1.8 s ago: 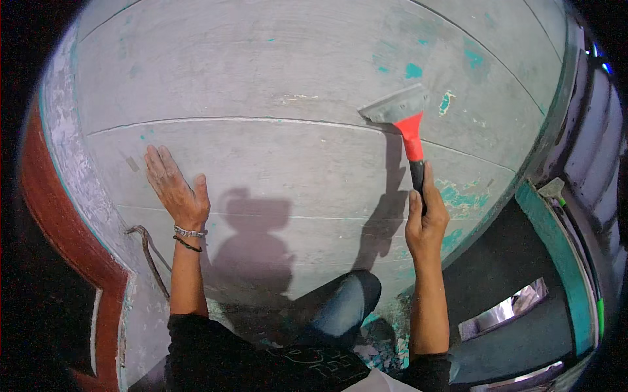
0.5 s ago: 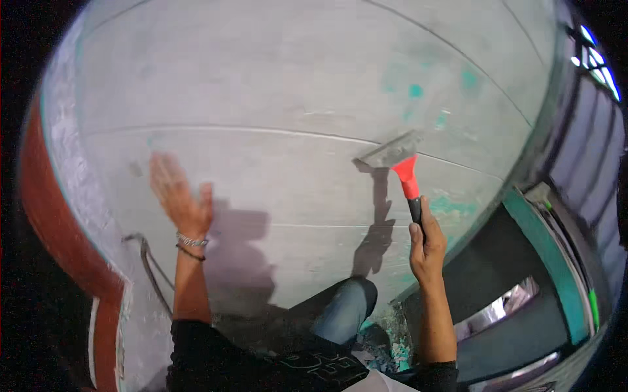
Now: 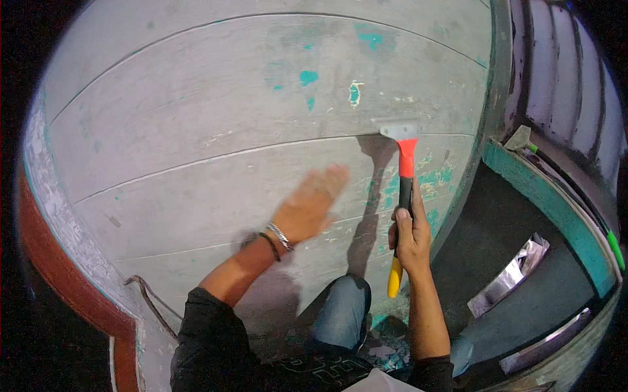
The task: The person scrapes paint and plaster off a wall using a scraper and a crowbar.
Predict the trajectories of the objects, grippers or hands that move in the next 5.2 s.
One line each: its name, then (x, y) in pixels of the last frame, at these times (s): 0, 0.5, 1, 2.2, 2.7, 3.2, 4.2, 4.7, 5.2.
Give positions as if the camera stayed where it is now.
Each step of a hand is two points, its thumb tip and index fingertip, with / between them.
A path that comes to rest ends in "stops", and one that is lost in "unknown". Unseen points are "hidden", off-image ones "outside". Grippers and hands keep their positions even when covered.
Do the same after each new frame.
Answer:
paint scraper with red neck and black-yellow handle: (405, 190) (400, 158) (383, 199) (449, 255) (459, 251) (466, 249) (467, 254) (454, 252) (285, 257)
left hand: (333, 217)/(340, 175) (345, 224)/(352, 186) (250, 182)/(218, 141) (337, 180)/(324, 135) (344, 246)/(353, 219) (189, 250)/(155, 249) (242, 253)/(202, 243) (231, 261)/(204, 244) unknown
right hand: (402, 210)/(413, 180) (396, 184)/(406, 152) (379, 217)/(392, 188) (446, 262)/(451, 250) (452, 257)/(457, 248) (459, 257)/(461, 251) (462, 261)/(466, 253) (446, 264)/(449, 251) (303, 264)/(285, 246)

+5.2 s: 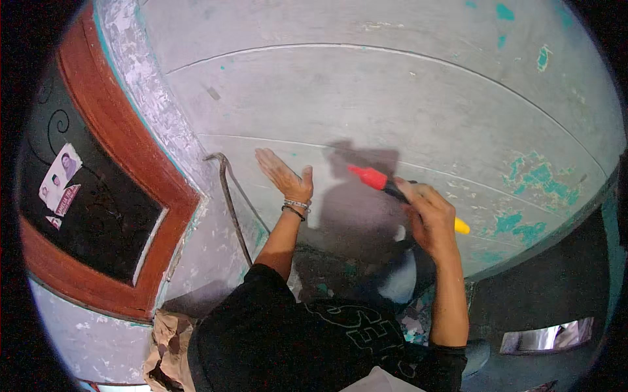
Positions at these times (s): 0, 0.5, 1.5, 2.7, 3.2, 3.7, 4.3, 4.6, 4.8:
paint scraper with red neck and black-yellow handle: (395, 191) (363, 176) (395, 191) (338, 192) (342, 194) (346, 203) (297, 193) (420, 230) (525, 273)
right hand: (409, 207)/(402, 180) (390, 189)/(368, 167) (413, 206)/(394, 182) (373, 251)/(376, 224) (377, 250)/(380, 224) (383, 257)/(385, 231) (344, 242)/(343, 214) (448, 290)/(459, 268) (493, 324)/(503, 313)

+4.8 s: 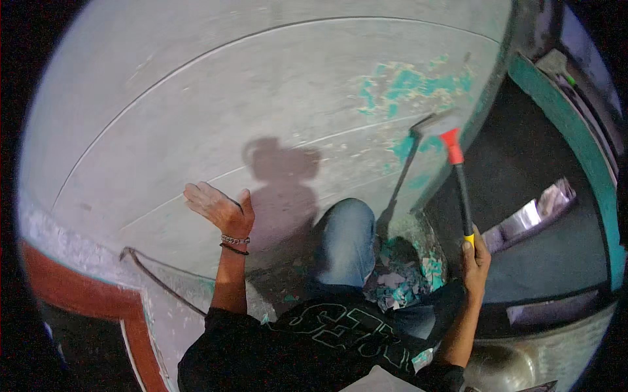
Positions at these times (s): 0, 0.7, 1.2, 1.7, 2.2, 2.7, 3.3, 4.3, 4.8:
paint scraper with red neck and black-yellow handle: (460, 179) (452, 207) (414, 201) (391, 189) (394, 185) (397, 180) (401, 170) (395, 181) (396, 180)
left hand: (245, 190)/(197, 182) (344, 174)/(345, 138) (350, 178)/(357, 141) (390, 184)/(382, 153) (403, 154)/(407, 158) (409, 147)/(412, 153) (413, 140)/(416, 146) (408, 148)/(412, 154) (406, 149)/(409, 156)
right hand: (458, 243)/(462, 227) (437, 250)/(439, 235) (402, 246)/(401, 231) (378, 235)/(378, 220) (381, 222)/(381, 209) (381, 216)/(385, 202) (386, 207)/(391, 192) (382, 216)/(384, 203) (383, 217)/(388, 201)

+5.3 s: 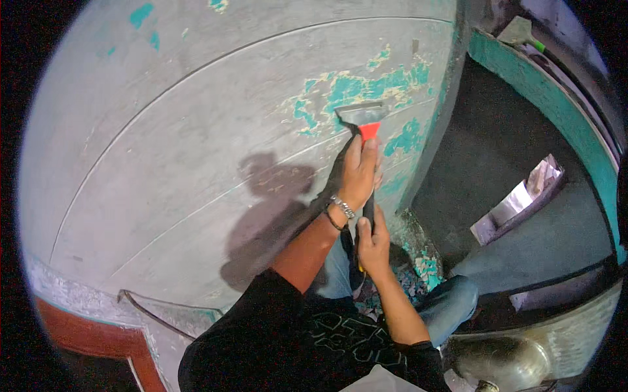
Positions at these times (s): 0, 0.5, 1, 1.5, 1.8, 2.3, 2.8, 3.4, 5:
paint scraper with red neck and black-yellow handle: (369, 174) (356, 193) (351, 193) (356, 191) (356, 191) (344, 156) (389, 201) (423, 181) (428, 187)
left hand: (371, 141)/(379, 146) (351, 157)/(364, 161) (347, 156)/(361, 160) (354, 154)/(366, 160) (352, 153)/(365, 158) (336, 116)/(353, 122) (359, 194)/(353, 179) (285, 171)/(290, 119) (378, 152)/(401, 118)
right hand: (362, 219)/(367, 203) (353, 234)/(361, 213) (348, 235)/(355, 214) (354, 232)/(361, 212) (353, 231)/(363, 208) (344, 207)/(353, 181) (380, 236)/(384, 224) (413, 217)/(413, 205) (417, 212)/(413, 205)

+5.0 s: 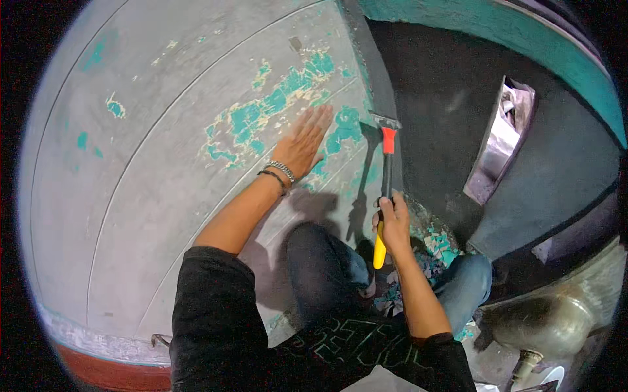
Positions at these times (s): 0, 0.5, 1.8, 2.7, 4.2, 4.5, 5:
paint scraper with red neck and black-yellow handle: (388, 168) (365, 183) (356, 187) (379, 150) stops
left hand: (324, 153)/(331, 112) (313, 170)/(317, 129) (314, 238)/(311, 215) (367, 139)/(372, 123) (370, 129)/(378, 121) (368, 128)/(377, 122) (371, 128)/(380, 125)
right hand: (382, 198)/(379, 191) (362, 211)/(368, 193) (349, 211)/(361, 187) (386, 162)/(373, 155) (373, 162)/(380, 147) (374, 160)/(382, 143) (375, 160)/(384, 141)

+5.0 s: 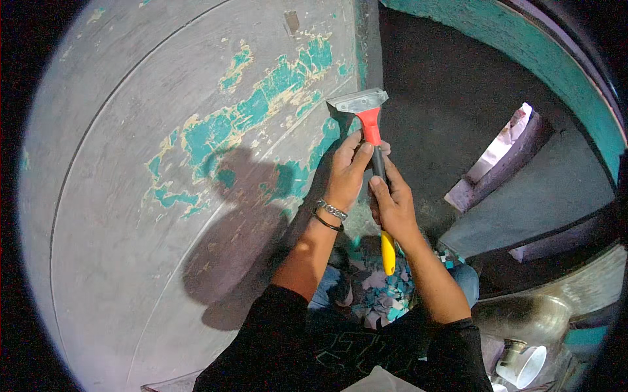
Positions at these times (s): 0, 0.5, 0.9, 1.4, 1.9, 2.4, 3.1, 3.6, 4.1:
paint scraper with red neck and black-yellow handle: (378, 163) (378, 163) (372, 164) (381, 164) (384, 157) (382, 162) (393, 152) (383, 166) (376, 166)
left hand: (371, 141)/(378, 136) (371, 140)/(380, 137) (366, 139)/(376, 135) (352, 138)/(350, 123) (343, 135)/(339, 117) (339, 135)/(336, 117) (339, 134)/(337, 116) (354, 120)/(369, 120) (364, 123)/(367, 115)
right hand: (373, 179)/(379, 153) (374, 177)/(378, 153) (369, 178)/(373, 152) (373, 183)/(385, 151) (382, 174)/(387, 147) (384, 178)/(385, 152) (388, 170)/(390, 145) (380, 184)/(381, 153) (370, 183)/(378, 152)

